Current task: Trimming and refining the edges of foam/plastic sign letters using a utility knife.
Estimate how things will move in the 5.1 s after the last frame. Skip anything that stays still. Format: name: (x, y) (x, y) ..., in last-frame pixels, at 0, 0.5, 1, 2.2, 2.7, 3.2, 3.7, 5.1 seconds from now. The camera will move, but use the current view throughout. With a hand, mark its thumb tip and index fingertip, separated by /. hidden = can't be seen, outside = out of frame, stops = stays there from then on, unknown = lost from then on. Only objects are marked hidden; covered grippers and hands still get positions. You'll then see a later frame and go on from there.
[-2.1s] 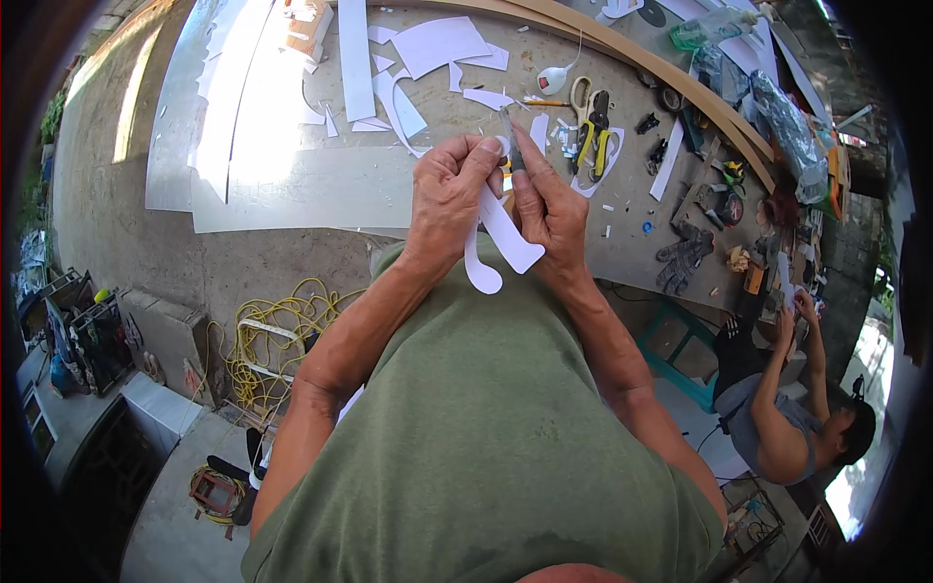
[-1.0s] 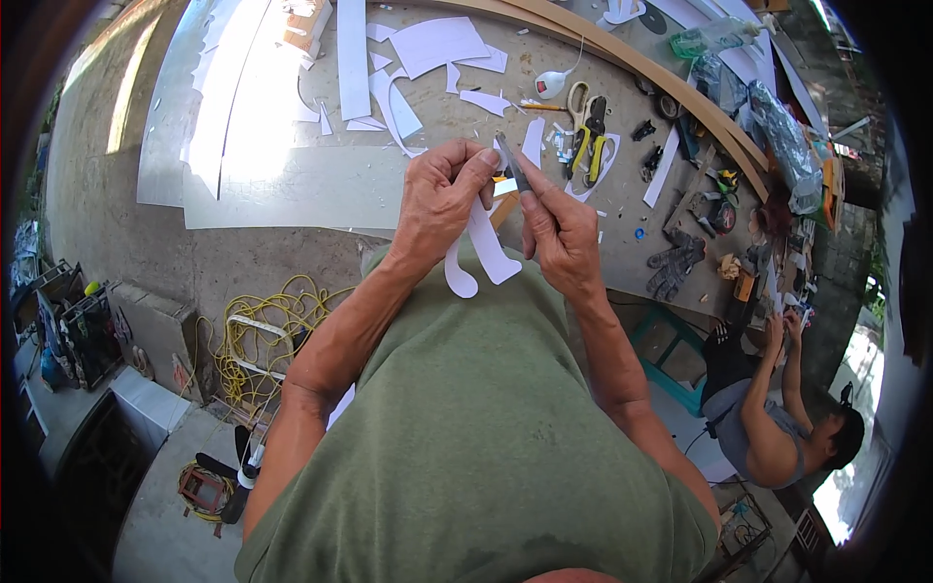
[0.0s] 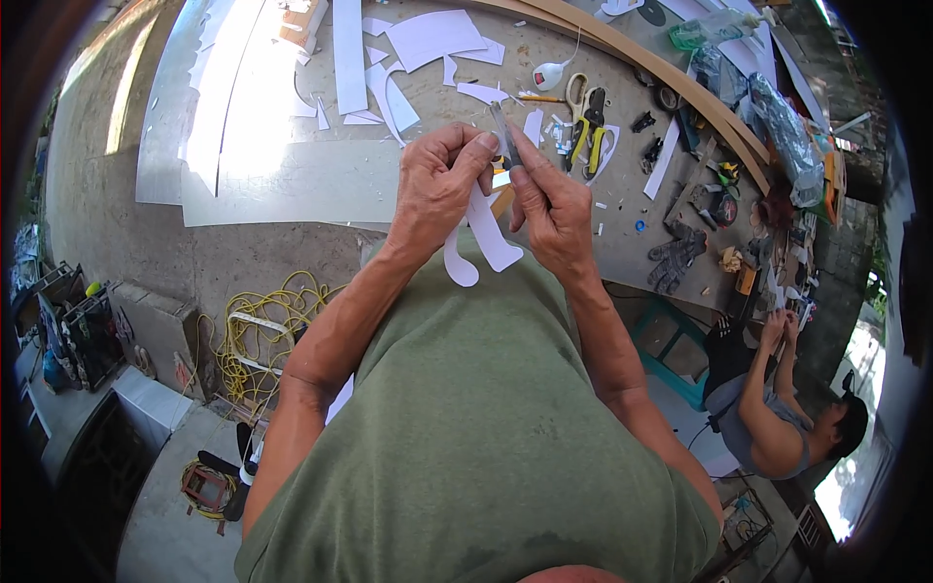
flat white letter y cutout: (478, 208) (477, 219) (468, 221) (458, 202) (447, 217) (441, 225) (446, 230) (465, 218)
gray sanding stick: (506, 137) (510, 147) (508, 154) (536, 144) (502, 154) (504, 165) (501, 161) (505, 151)
left hand: (491, 141)/(496, 162) (501, 157)/(503, 176) (492, 155)/(495, 174) (499, 168)/(498, 165) (495, 177)/(490, 181) (497, 181)/(487, 188) (496, 182)/(490, 188) (496, 167)/(496, 172)
right hand: (516, 177)/(512, 132) (527, 187)/(516, 146) (519, 189)/(508, 148) (515, 170)/(526, 134) (513, 183)/(506, 148) (516, 198)/(509, 162) (516, 203)/(508, 162) (514, 192)/(514, 148)

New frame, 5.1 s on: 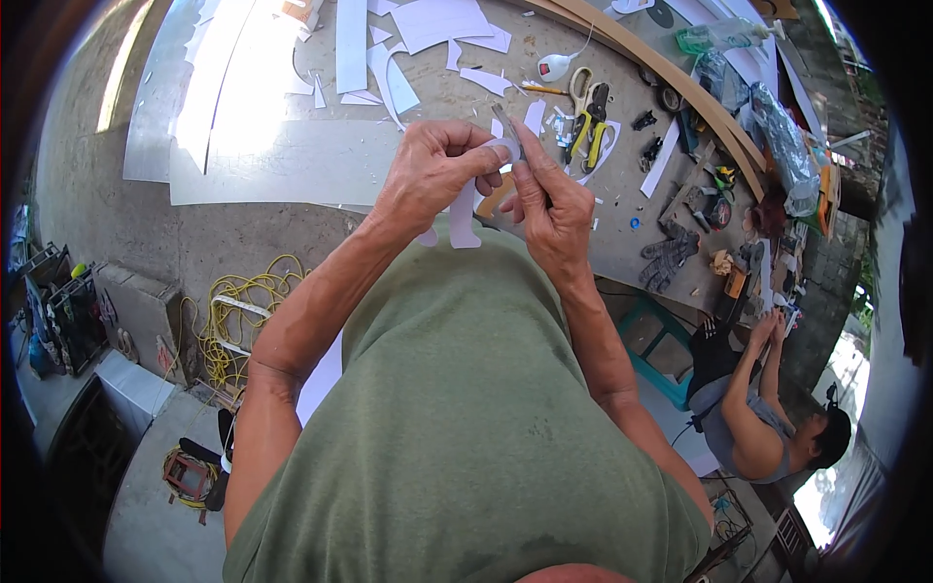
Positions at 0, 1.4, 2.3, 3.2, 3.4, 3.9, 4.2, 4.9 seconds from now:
flat white letter y cutout: (464, 201) (470, 166) (444, 199) (491, 134) (472, 129) (439, 86) (432, 79) (418, 83)
gray sanding stick: (509, 134) (516, 112) (484, 129) (542, 96) (550, 90) (524, 86) (507, 80) (504, 81)
left hand: (499, 149)/(497, 155) (493, 115)/(499, 122) (495, 140)/(492, 149) (509, 163)/(495, 156) (518, 189)/(506, 160) (483, 101)/(488, 90) (464, 95)/(471, 85) (463, 94)/(465, 83)
right hand: (515, 177)/(518, 131) (509, 160)/(521, 109) (513, 166)/(506, 119) (533, 110)/(535, 92) (538, 95)/(539, 85) (518, 89)/(517, 83) (503, 94)/(500, 82) (506, 116)/(512, 74)

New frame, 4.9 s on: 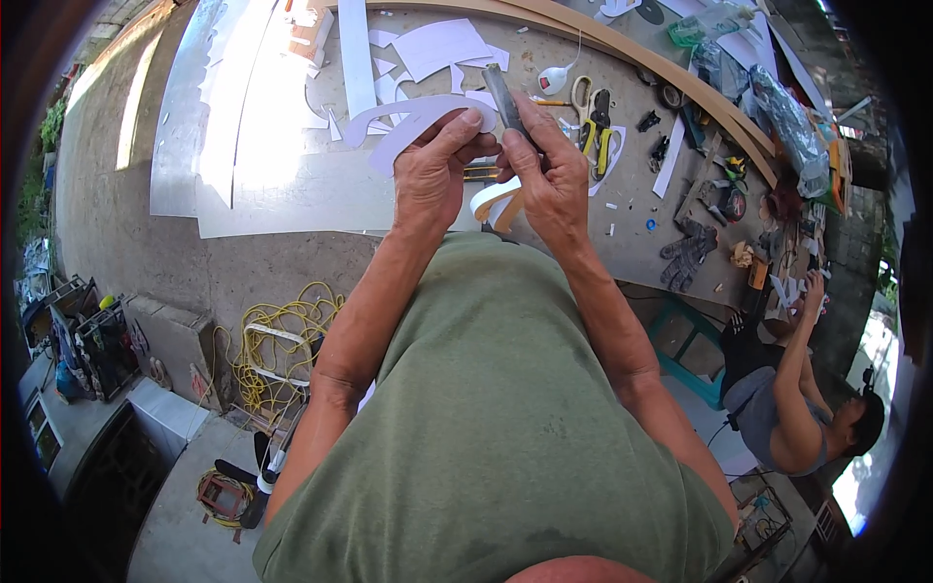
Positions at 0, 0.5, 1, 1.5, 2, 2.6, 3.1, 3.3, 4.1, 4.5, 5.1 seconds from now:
flat white letter y cutout: (426, 112) (429, 96) (440, 78) (442, 78) (442, 84) (435, 80) (445, 89) (449, 92) (524, 146) (591, 185) (594, 191)
gray sanding stick: (504, 102) (505, 115) (505, 113) (494, 85) (494, 83) (499, 97) (482, 86) (484, 80) (600, 190) stops
thick 3D letter y with brown face and white sides: (497, 204) (497, 204) (497, 204) (497, 204) (497, 204) (497, 204) (497, 204) (497, 204) (497, 204) (521, 191) (507, 196)
left hand: (467, 118)/(469, 107) (485, 107)/(482, 98) (495, 105)/(496, 106) (495, 103)/(496, 110) (492, 103)/(496, 110) (473, 96)/(478, 95) (464, 94)/(478, 92) (465, 103)/(480, 98) (523, 193)/(519, 193) (503, 199)/(494, 174) (519, 181)/(512, 159)
right hand: (510, 135)/(511, 95) (506, 148)/(513, 99) (511, 147)/(517, 99) (503, 149)/(514, 93) (510, 150)/(515, 94) (505, 143)/(512, 89) (490, 148)/(491, 91) (493, 152)/(490, 91) (540, 174)/(533, 169) (590, 198)/(576, 191) (601, 214)/(585, 199)

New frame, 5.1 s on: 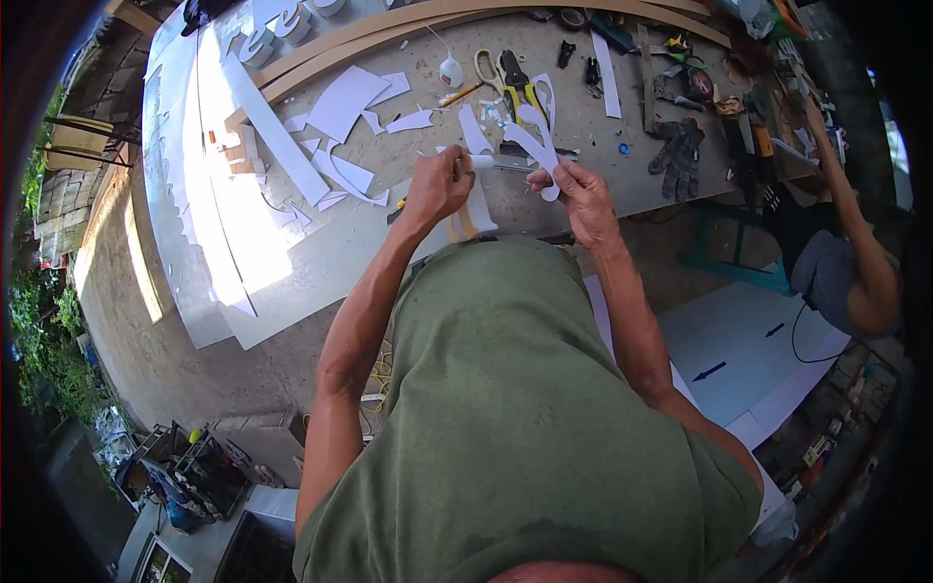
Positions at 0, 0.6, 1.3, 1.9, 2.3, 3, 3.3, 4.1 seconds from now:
flat white letter y cutout: (541, 150) (438, 220) (473, 126) (426, 180) hidden hidden hidden (451, 175)
thick 3D letter y with brown face and white sides: (469, 197) (430, 237) (459, 156) (448, 209) (458, 220) (456, 215) (461, 215) (466, 212)
left hand: (474, 177)/(459, 162) (459, 207)/(478, 186) (398, 173)/(433, 146) (439, 211)/(410, 166) (460, 231)/(423, 175) (468, 237)/(420, 172) (468, 236)/(426, 171) (477, 240)/(429, 166)
right hand: (558, 168)/(538, 162) (481, 212)/(442, 199) (500, 174)/(474, 163) (477, 195)/(471, 153) (476, 220)/(473, 161) (480, 200)/(461, 143) (491, 208)/(463, 146) (497, 213)/(472, 143)

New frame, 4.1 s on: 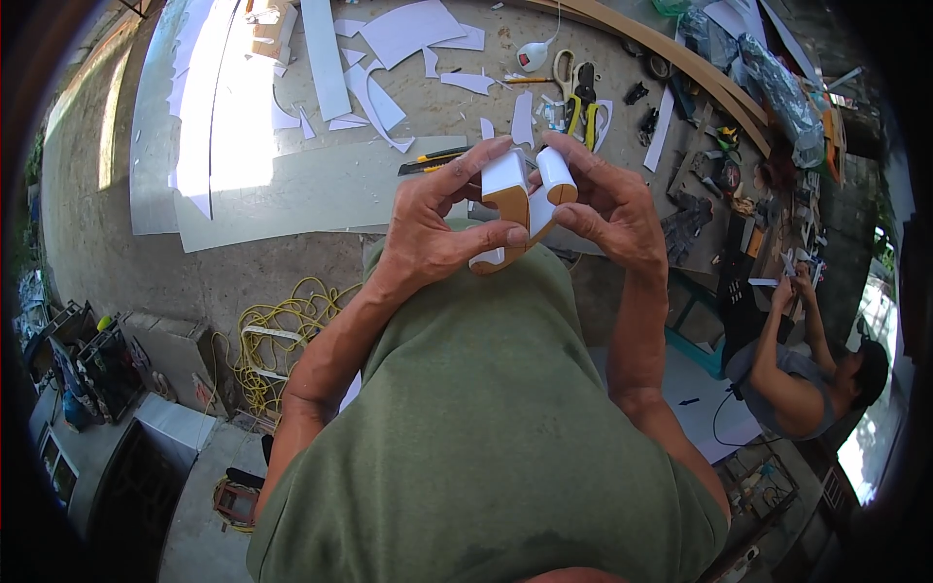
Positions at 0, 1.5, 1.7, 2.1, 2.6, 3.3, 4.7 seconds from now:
thick 3D letter y with brown face and white sides: (519, 204) (516, 208) (512, 208) (506, 212) (508, 219) (508, 188) (567, 149)
left hand: (520, 237)/(503, 140) (515, 227)/(499, 151) (515, 218)/(501, 144) (502, 211)/(504, 145) (507, 227)/(516, 158) (514, 189)/(505, 128) (510, 213)/(499, 159)
right hand: (554, 220)/(554, 139) (536, 203)/(548, 135) (558, 196)/(547, 140) (584, 173)/(543, 146) (576, 191)/(545, 172) (554, 201)/(528, 171) (597, 176)/(586, 139)

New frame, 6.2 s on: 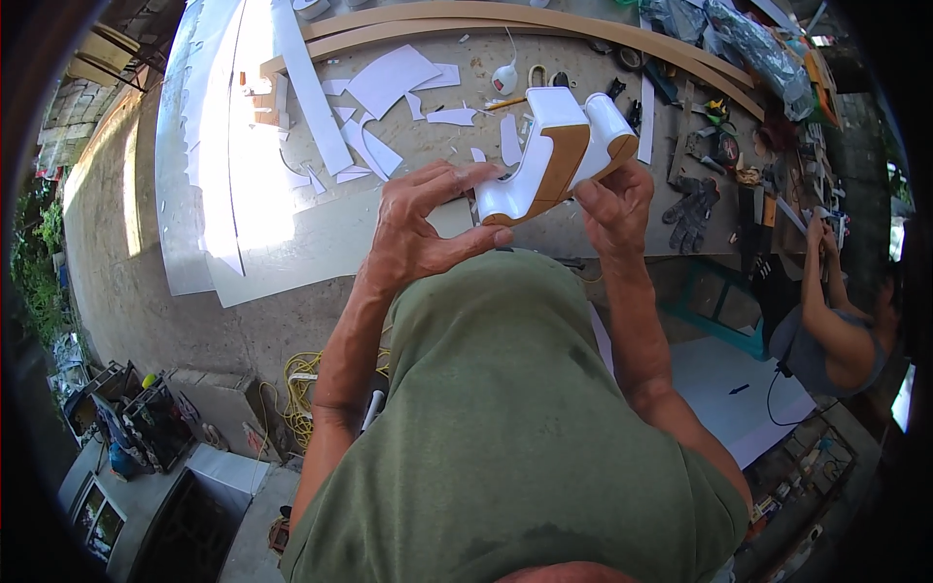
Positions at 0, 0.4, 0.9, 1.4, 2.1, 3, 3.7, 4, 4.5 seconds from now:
flat white letter y cutout: (510, 168) hidden hidden hidden hidden (475, 181) (443, 177) (442, 164) (459, 164)
gray sanding stick: hidden hidden hidden hidden hidden (566, 176) (554, 173) (547, 179) (505, 184)
thick 3D letter y with brown face and white sides: (557, 154) (555, 165) (570, 162) (563, 165) (470, 197) (533, 224) (525, 231) stops
left hand: (500, 235)/(494, 169) (508, 239)/(506, 191) (511, 247)/(497, 175) (523, 228)/(514, 187) (509, 247)/(496, 207) (470, 196)/(473, 193) (444, 202)/(439, 195) (445, 193)/(437, 180) (458, 194)/(450, 184)
right hand: (580, 190)/(575, 138) (567, 171)/(551, 141) (549, 197)/(548, 151) (539, 211)/(540, 169) (530, 218)/(543, 161) (557, 209)/(553, 189) (568, 181)/(572, 162) (551, 182)/(550, 179) (509, 194)/(514, 178)

